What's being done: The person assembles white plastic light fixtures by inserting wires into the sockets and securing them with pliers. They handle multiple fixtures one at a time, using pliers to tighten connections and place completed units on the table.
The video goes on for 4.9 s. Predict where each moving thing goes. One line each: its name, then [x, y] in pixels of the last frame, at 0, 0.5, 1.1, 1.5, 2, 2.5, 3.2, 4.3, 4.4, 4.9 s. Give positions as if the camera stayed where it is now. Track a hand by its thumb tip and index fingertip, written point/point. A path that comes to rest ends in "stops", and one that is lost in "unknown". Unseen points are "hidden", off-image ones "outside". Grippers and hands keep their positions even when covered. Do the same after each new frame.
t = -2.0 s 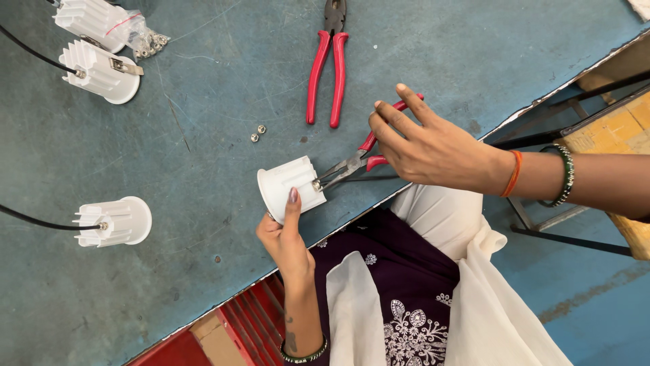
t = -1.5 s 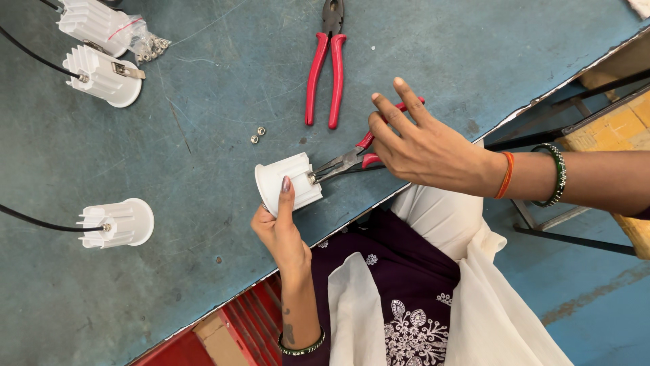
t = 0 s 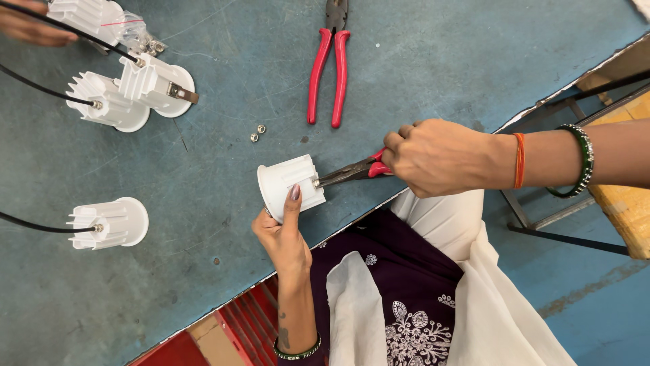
white light fixture with black cable: [290, 187] [294, 186] [296, 172] [294, 167] [301, 155] [337, 138] [332, 131] [320, 149] stops
red-handled needle-nose pliers: [368, 167] [382, 164] [388, 143] [383, 151] [400, 170] [405, 177] [416, 182] [402, 156] [401, 156] [401, 147]
left hand: [295, 192]/[297, 185] [300, 194]/[302, 187] [299, 172]/[302, 166] [306, 203]/[304, 208] [341, 180]/[347, 174] [355, 182]/[358, 173] [356, 183]/[336, 110] [343, 167]/[315, 127] stops
right hand: [401, 171]/[402, 159] [419, 163]/[418, 148] [392, 167]/[395, 160] [384, 172]/[386, 170] [406, 188]/[415, 176] [408, 197]/[421, 189] [420, 202]/[435, 201] [435, 171]/[442, 157] [434, 167]/[443, 153] [446, 156]/[454, 145]

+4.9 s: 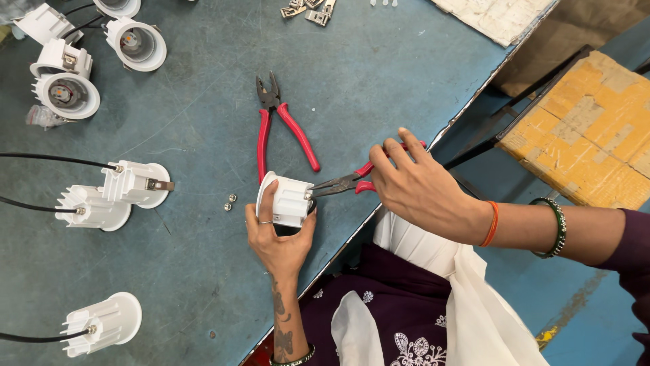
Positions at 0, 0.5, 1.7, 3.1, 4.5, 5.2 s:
red-handled needle-nose pliers: [352, 181] [346, 182] [341, 184] [347, 187] [346, 187] [343, 193]
right hand: [391, 178]/[395, 168] [382, 185]/[396, 173] [382, 185]/[395, 173] [385, 194]/[389, 186] [379, 191]/[385, 178] [385, 197]/[385, 190]

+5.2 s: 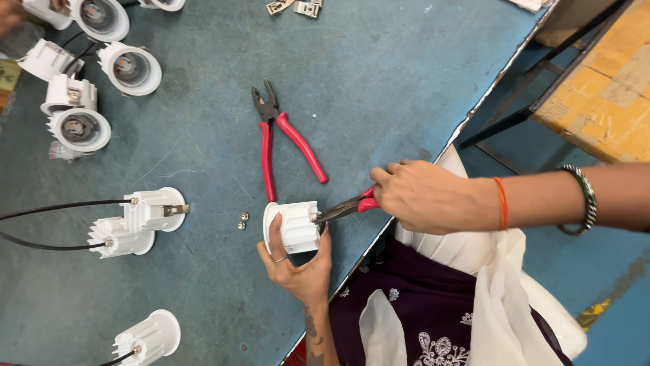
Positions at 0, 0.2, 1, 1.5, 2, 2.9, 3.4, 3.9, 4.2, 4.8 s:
white light fixture with black cable: [292, 227] [294, 227] [293, 229] [292, 229] [294, 234] [298, 258] [298, 257] [298, 258] stops
red-handled needle-nose pliers: [356, 204] [359, 197] [358, 205] [358, 207] [354, 204] [352, 216] [351, 216] [354, 219] [355, 220] [360, 227]
left hand: [324, 227]/[280, 215] [325, 226]/[279, 216] [326, 227]/[279, 216] [326, 228]/[280, 217] [290, 241]/[278, 224] [279, 272]/[262, 243] [278, 269]/[264, 239] [279, 269]/[266, 239] [279, 271]/[265, 240] [285, 274]/[270, 242]
right hand: [402, 206]/[401, 197] [399, 202]/[398, 186] [397, 206]/[399, 189] [392, 206]/[397, 184] [390, 199]/[392, 182] [383, 207]/[379, 189] [384, 208]/[381, 193] [388, 212]/[382, 193] [389, 214]/[381, 195] [394, 222]/[392, 209]

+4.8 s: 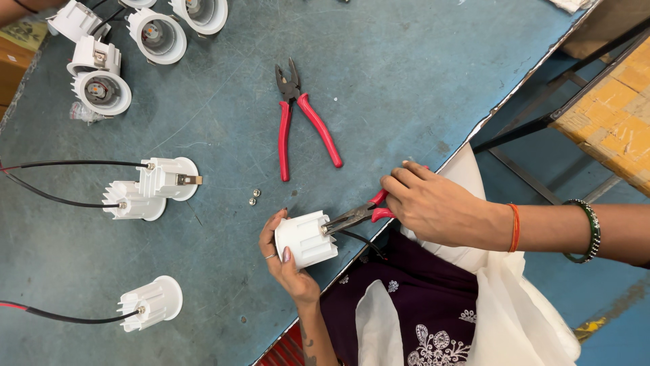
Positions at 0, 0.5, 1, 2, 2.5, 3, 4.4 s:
white light fixture with black cable: [306, 240] [306, 239] [306, 240] [308, 240] [308, 240] [307, 240] [373, 286]
red-handled needle-nose pliers: [368, 211] [369, 213] [372, 212] [375, 214] [375, 216] [377, 221] [356, 168]
left hand: [291, 250]/[278, 217] [292, 250]/[282, 219] [291, 249]/[289, 223] [294, 249]/[292, 224] [294, 249]/[291, 224] [293, 249]/[290, 223] [410, 320]/[253, 355]
right hand: [403, 210]/[402, 197] [400, 211]/[400, 196] [409, 208]/[408, 194] [415, 213]/[405, 205] [411, 215]/[413, 210] [404, 222]/[413, 214] [391, 304]/[357, 237]

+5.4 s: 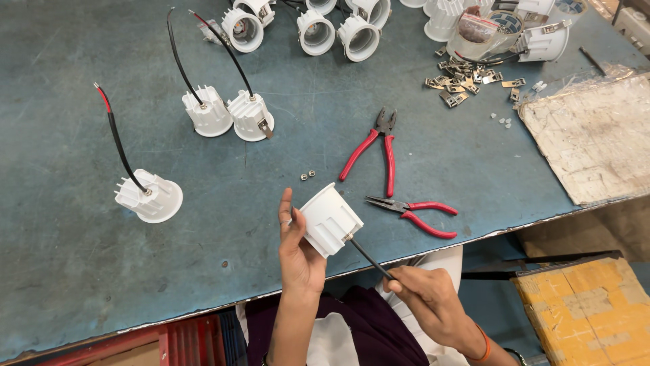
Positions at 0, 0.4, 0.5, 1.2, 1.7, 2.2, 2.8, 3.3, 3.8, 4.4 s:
white light fixture with black cable: [328, 220] [320, 210] [318, 211] [352, 219] [458, 183] [487, 162] [498, 161] stops
white light fixture with metal clip and cable: [251, 116] [251, 116] [251, 116] [251, 116] [251, 116] [251, 116] [251, 116] [257, 109] [271, 173] [338, 244]
left hand: [296, 214]/[289, 191] [291, 208]/[292, 188] [292, 212]/[285, 188] [322, 218]/[348, 196] [353, 213]/[346, 198] [346, 212]/[345, 207] [284, 150]/[252, 135] [275, 93]/[228, 82] [238, 154]/[273, 148] [346, 260]/[338, 215]
right hand: [394, 282]/[388, 284] [410, 273]/[404, 262] [427, 260]/[428, 243] [377, 264]/[393, 243] [477, 171]/[478, 163] [477, 148]/[480, 132] [418, 213]/[427, 192] [421, 209]/[435, 200] [421, 211]/[434, 203] [399, 223]/[400, 208]

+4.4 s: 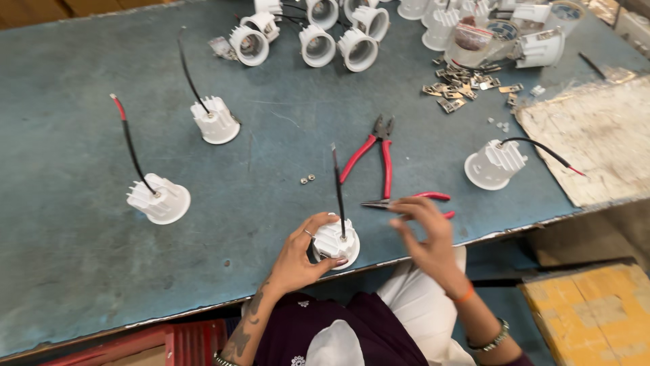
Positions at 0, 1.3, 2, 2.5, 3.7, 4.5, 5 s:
red-handled needle-nose pliers: [398, 205] [398, 205] [398, 205] [402, 205] [403, 239] [375, 235] [372, 236]
white light fixture with metal clip and cable: [335, 243] [341, 239] [340, 241] [349, 245] [350, 250] stops
left hand: [343, 258]/[334, 215] [332, 218]/[340, 200] [325, 213]/[344, 210] [334, 221]/[353, 222] [330, 235]/[340, 226] stops
right hand: [394, 222]/[394, 208] [337, 263]/[346, 232] [379, 240]/[396, 211] [412, 217]/[423, 204] [438, 245]/[444, 230] [414, 225]/[384, 201] [406, 218]/[386, 201]

